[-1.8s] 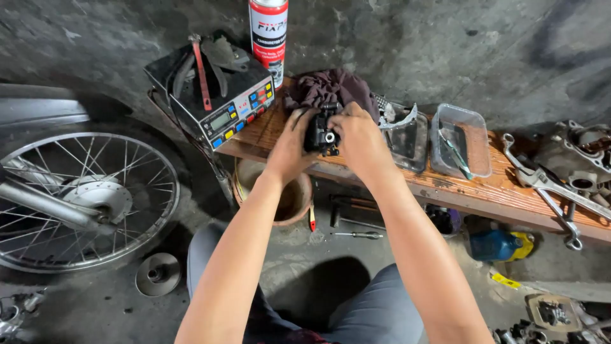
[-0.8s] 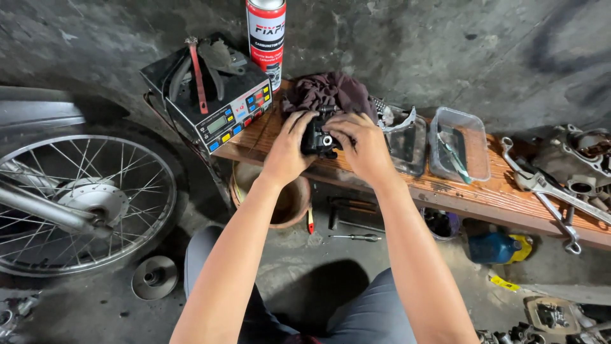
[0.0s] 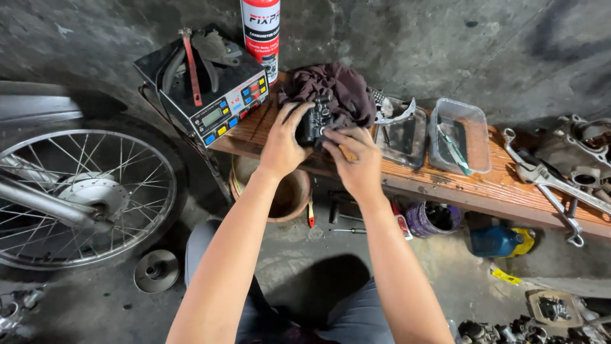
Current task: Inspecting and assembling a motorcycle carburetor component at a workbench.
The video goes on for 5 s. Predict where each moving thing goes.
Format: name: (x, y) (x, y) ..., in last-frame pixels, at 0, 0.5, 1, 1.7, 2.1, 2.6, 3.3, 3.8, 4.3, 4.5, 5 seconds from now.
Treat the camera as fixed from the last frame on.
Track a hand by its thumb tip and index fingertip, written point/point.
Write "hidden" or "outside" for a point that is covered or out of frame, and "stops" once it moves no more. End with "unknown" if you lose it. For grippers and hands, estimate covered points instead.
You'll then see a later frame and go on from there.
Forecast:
left hand: (311, 145)/(314, 104) (312, 143)/(308, 105) (312, 143)/(308, 103) (312, 142)/(303, 103) (313, 142)/(303, 104) (313, 143)/(300, 106) (308, 140)/(300, 108) (309, 151)/(317, 104) (316, 136)/(310, 100) (316, 139)/(314, 104) (311, 140)/(309, 108)
right hand: (324, 143)/(326, 132) (318, 125)/(324, 123) (345, 142)/(354, 136) (323, 138)/(324, 137) (331, 135)/(330, 136) (348, 133)/(349, 131) (351, 128)/(352, 129) (340, 132)/(341, 128) (350, 128)/(350, 124) (330, 128)/(336, 123) (327, 125)/(327, 118)

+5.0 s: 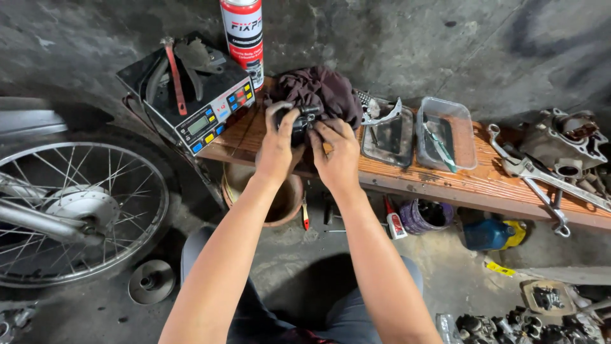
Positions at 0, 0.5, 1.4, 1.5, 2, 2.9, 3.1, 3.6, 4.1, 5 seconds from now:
black and silver carburetor body: (303, 122) (303, 121) (302, 121) (303, 120) (304, 120) (296, 117) (291, 115) (292, 113) (292, 116) (298, 119)
left hand: (299, 143)/(296, 112) (296, 146)/(296, 113) (293, 140)/(297, 110) (293, 137)/(297, 108) (304, 142)/(297, 110) (298, 144)/(290, 107) (305, 129)/(283, 103) (295, 140)/(281, 101) (300, 145)/(285, 108) (303, 142)/(290, 108)
right hand: (314, 129)/(313, 122) (314, 130)/(316, 129) (318, 116)/(316, 117) (319, 116)/(318, 116) (328, 125)/(330, 121) (307, 130)/(307, 126) (322, 140)/(317, 139) (315, 120)/(308, 115) (308, 118)/(306, 116) (304, 114)/(305, 112)

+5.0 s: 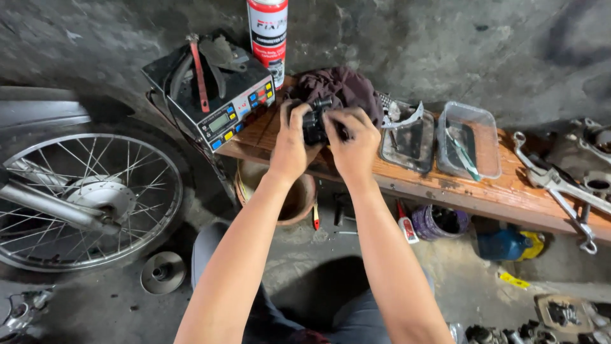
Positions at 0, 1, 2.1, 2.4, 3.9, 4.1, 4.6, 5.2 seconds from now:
left hand: (321, 144)/(310, 109) (323, 129)/(304, 103) (301, 102)/(309, 91) (312, 106)/(321, 96) (305, 103)/(316, 96) stops
right hand: (325, 115)/(326, 114) (333, 136)/(330, 133) (351, 122)/(348, 121) (348, 119)/(347, 119) (315, 146)/(321, 140) (335, 134)/(335, 130) (327, 138)/(329, 128) (326, 138)/(327, 133)

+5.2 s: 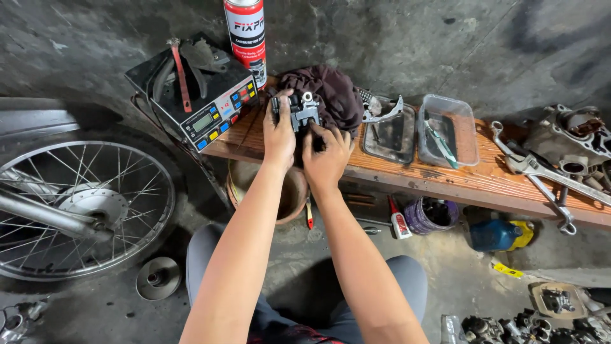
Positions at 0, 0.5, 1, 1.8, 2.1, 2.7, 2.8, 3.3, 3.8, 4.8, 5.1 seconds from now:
black and silver carburetor body: (302, 111) (301, 110) (299, 109) (294, 110) (294, 111) (300, 111) (300, 111) (302, 109) (305, 114) (287, 109) (307, 113)
left hand: (285, 95)/(295, 91) (284, 98)/(294, 90) (283, 96)/(293, 89) (268, 96)/(279, 93) (268, 94)/(280, 91) (312, 100)/(268, 98) (315, 106)/(285, 91) (298, 107)/(295, 93) (306, 113)/(307, 91) (266, 95)/(290, 97) (290, 97)/(302, 96)
right hand: (310, 132)/(311, 127) (305, 131)/(300, 126) (303, 135)/(301, 132) (324, 128)/(327, 124) (333, 124)/(333, 120) (328, 128)/(326, 119) (327, 128)/(325, 121) (336, 125)/(335, 117) (314, 117)/(320, 117) (331, 121)/(330, 121) (331, 122)/(329, 122)

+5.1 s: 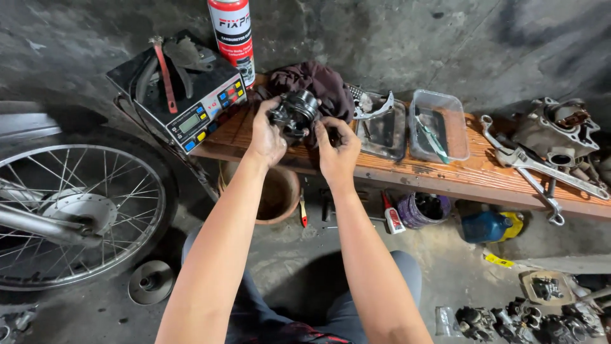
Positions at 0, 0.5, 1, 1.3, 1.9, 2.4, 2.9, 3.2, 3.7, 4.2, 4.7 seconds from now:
left hand: (278, 97)/(290, 96) (289, 97)/(304, 86) (284, 110)/(297, 98) (274, 110)/(291, 97) (274, 112)/(290, 99) (274, 112)/(290, 99) (273, 111)/(290, 99) (272, 110)/(289, 97) (270, 109)/(287, 99) (271, 109)/(287, 99) (274, 113)/(277, 105)
right hand: (320, 122)/(318, 122) (321, 120)/(319, 120) (314, 114)/(313, 112) (320, 111)/(320, 112) (297, 130)/(301, 129) (296, 137)/(288, 126) (310, 131)/(310, 125) (293, 139)/(291, 127) (310, 131)/(305, 130) (305, 126)/(310, 122) (311, 126)/(311, 122)

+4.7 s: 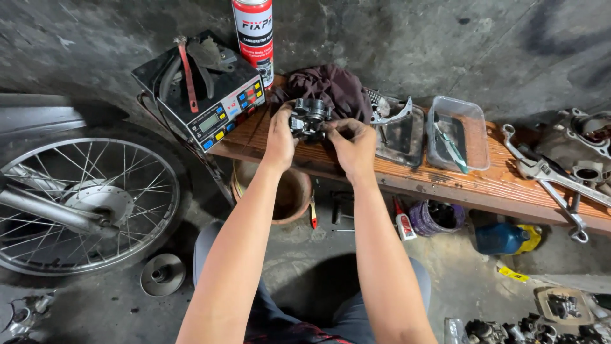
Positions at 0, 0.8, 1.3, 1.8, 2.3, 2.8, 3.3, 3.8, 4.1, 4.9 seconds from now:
black and silver carburetor body: (309, 118) (308, 116) (305, 104) (336, 127) (350, 120) (349, 118) (344, 123) (343, 125) (347, 120) (339, 122)
left hand: (292, 115)/(295, 107) (287, 105)/(287, 109) (314, 110)/(288, 76) (348, 157)/(346, 124) (317, 118)/(313, 110) (342, 123)/(347, 114) (318, 118)/(323, 108) (321, 127)/(321, 107) (308, 117)/(314, 112) (336, 90)/(331, 91)
right hand: (328, 129)/(328, 125) (335, 140)/(330, 140) (351, 120)/(349, 110) (354, 127)/(340, 133) (373, 127)/(360, 121) (363, 114)/(360, 106) (367, 120)/(353, 112) (368, 122)/(352, 116) (363, 123)/(362, 115) (336, 125)/(350, 111)

